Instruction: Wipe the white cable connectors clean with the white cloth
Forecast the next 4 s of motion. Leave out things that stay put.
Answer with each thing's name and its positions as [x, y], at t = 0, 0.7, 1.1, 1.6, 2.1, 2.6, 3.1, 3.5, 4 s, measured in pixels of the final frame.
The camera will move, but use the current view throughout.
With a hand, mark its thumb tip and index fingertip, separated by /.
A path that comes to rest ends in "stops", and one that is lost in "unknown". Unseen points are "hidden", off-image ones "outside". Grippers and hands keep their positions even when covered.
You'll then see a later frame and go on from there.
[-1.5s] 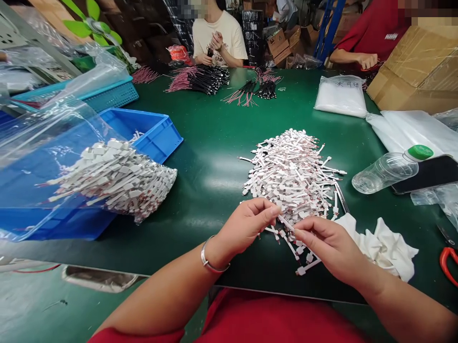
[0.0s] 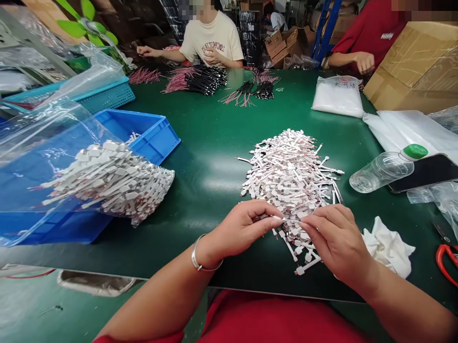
small bunch of white cable connectors: [272, 230] [250, 223] [248, 220] [249, 221] [260, 218] [256, 216] [255, 227] [257, 215] [258, 216]
white cable connector: [289, 221] [246, 216] hidden hidden hidden hidden hidden hidden hidden
white cable connector: hidden [272, 227] [269, 231] [278, 220] [288, 221] [287, 218] [286, 221] [291, 219] [290, 220]
left hand: [281, 221]/[283, 220] [256, 183]/[251, 201] [255, 182]/[248, 192] [270, 201]/[265, 203] [280, 225]/[281, 214] [280, 218]/[277, 218] [279, 206]/[270, 216] [281, 217]/[278, 214] [282, 217]/[281, 213]
right hand: [305, 224]/[302, 223] [272, 237]/[279, 238] [279, 234]/[282, 242] [295, 228]/[291, 231] [312, 232]/[301, 231] [307, 226]/[301, 220] [298, 227]/[296, 230] [309, 228]/[308, 229] [307, 227]/[305, 229]

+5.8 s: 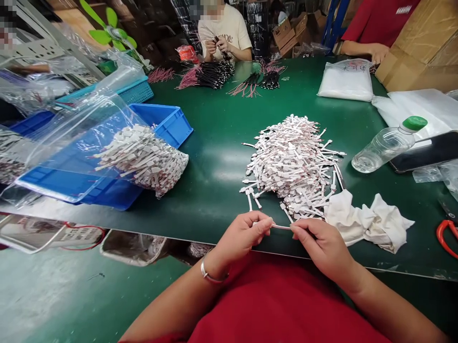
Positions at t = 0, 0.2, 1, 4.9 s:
small bunch of white cable connectors: [255, 227] [254, 242] [254, 221] [233, 184]
left hand: [273, 219]/[269, 230] [271, 211]/[267, 221] [271, 225]/[270, 214] [242, 183]/[242, 184]

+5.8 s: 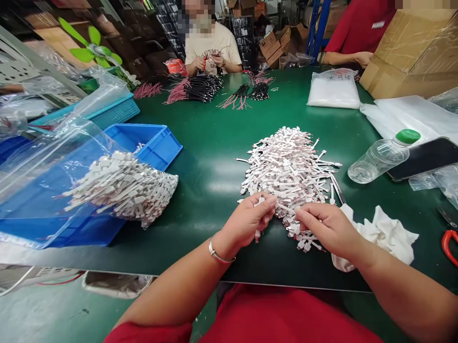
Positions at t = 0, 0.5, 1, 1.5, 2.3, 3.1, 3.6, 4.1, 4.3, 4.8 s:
small bunch of white cable connectors: [259, 215] [219, 198] [231, 201] [229, 204] [259, 211] [256, 221] [242, 217] [239, 240] [246, 245] [240, 243]
white cable connector: hidden [246, 202] [247, 202] [251, 200] [291, 210] [278, 233] hidden hidden hidden hidden
white cable connector: [246, 225] [246, 225] [246, 225] [246, 225] hidden hidden [246, 230] [264, 232] [272, 236] [273, 241]
left hand: [280, 198]/[272, 209] [235, 175]/[234, 172] [245, 203]/[242, 199] [248, 201]/[245, 200] [283, 212]/[277, 213] [272, 204]/[270, 224] [255, 218]/[253, 211] [249, 235]/[249, 234] [258, 240]/[258, 238] [265, 233]/[257, 250]
right hand: [296, 213]/[301, 233] [289, 236]/[281, 232] [285, 241]/[279, 238] [292, 229]/[286, 210] [302, 214]/[296, 211] [284, 246]/[289, 262] [282, 255]/[274, 248] [286, 239]/[278, 225] [288, 241]/[279, 229] [284, 238]/[286, 250]

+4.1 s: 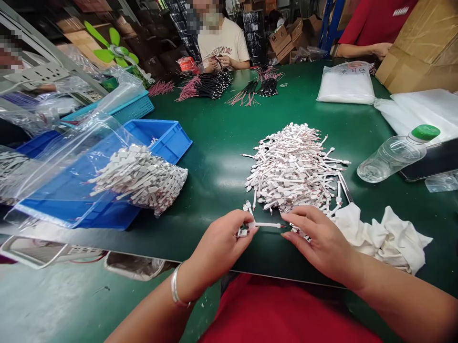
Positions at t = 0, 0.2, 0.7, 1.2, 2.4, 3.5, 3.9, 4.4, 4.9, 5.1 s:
white wiping cloth: [403, 241] [403, 241] [403, 241] [403, 241] [407, 246] outside [385, 314] [375, 294] [377, 296] [377, 291]
small bunch of white cable connectors: [243, 232] [249, 236] [244, 233] [251, 231] hidden hidden [344, 266] [340, 257] stops
white cable connector: [267, 225] [275, 230] [275, 234] [281, 235] hidden [362, 229] [386, 277] hidden hidden hidden
left hand: [252, 227]/[253, 226] [261, 232]/[261, 231] [268, 226]/[260, 241] [274, 223]/[265, 237] [338, 248]/[345, 239] [346, 238]/[345, 232] [396, 293]/[364, 302] [385, 280]/[354, 285] [393, 273]/[353, 293] [394, 270]/[353, 291]
right hand: [289, 232]/[281, 218] [290, 234]/[281, 223] [287, 231]/[288, 244] [287, 227]/[290, 247] [378, 225]/[373, 223] outside [405, 287]/[387, 288] [402, 284]/[367, 294] [392, 286]/[359, 282] [390, 277]/[352, 277]

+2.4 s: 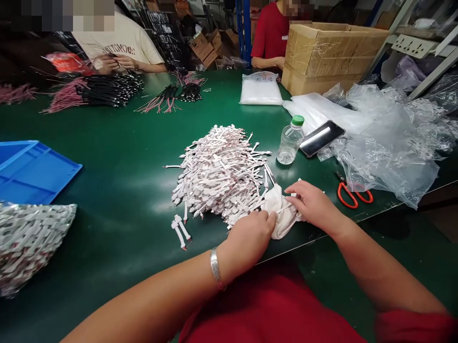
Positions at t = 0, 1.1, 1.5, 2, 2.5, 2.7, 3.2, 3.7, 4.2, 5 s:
white wiping cloth: [306, 204] [355, 208] [287, 260] [281, 249] [280, 250] [280, 246] [285, 243] [299, 179] [307, 138] [331, 129]
clear plastic bottle with green cap: [291, 141] [291, 141] [291, 141] [291, 141] [291, 141] [291, 141] [291, 141] [291, 141] [288, 141] [303, 138]
small bunch of white cable connectors: hidden hidden [257, 238] [253, 232] [251, 232] [249, 232] [255, 231] [265, 246] [259, 227] hidden
white cable connector: hidden [276, 203] [283, 232] hidden hidden hidden hidden hidden [268, 215] [277, 204]
left hand: [266, 226]/[273, 217] [267, 215]/[270, 210] [286, 241]/[275, 259] [278, 235]/[268, 250] [280, 227]/[265, 257] [279, 224]/[263, 256] [283, 240]/[266, 243] [285, 246]/[285, 251] [265, 222]/[266, 220] [266, 224]/[269, 208]
right hand: [289, 196]/[287, 196] [367, 206]/[364, 202] [295, 234]/[290, 240] [291, 233]/[281, 252] [286, 237]/[275, 246] [287, 231]/[271, 245] [306, 215]/[280, 219] unknown

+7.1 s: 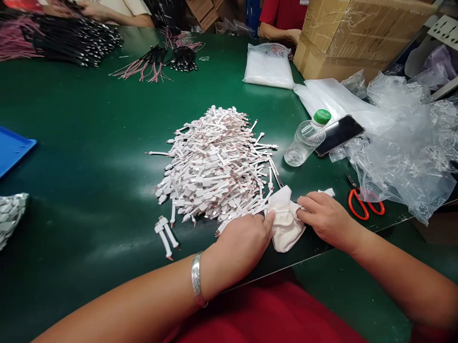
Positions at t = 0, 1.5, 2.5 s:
white wiping cloth: [313, 202] [320, 210] [317, 239]
white cable connector: [283, 210] [284, 211] [286, 228]
left hand: [270, 232]/[271, 214] [271, 233]/[272, 215] [276, 230]/[278, 221]
right hand: [299, 210]/[299, 219] [297, 212]/[303, 220] [309, 236]/[304, 238]

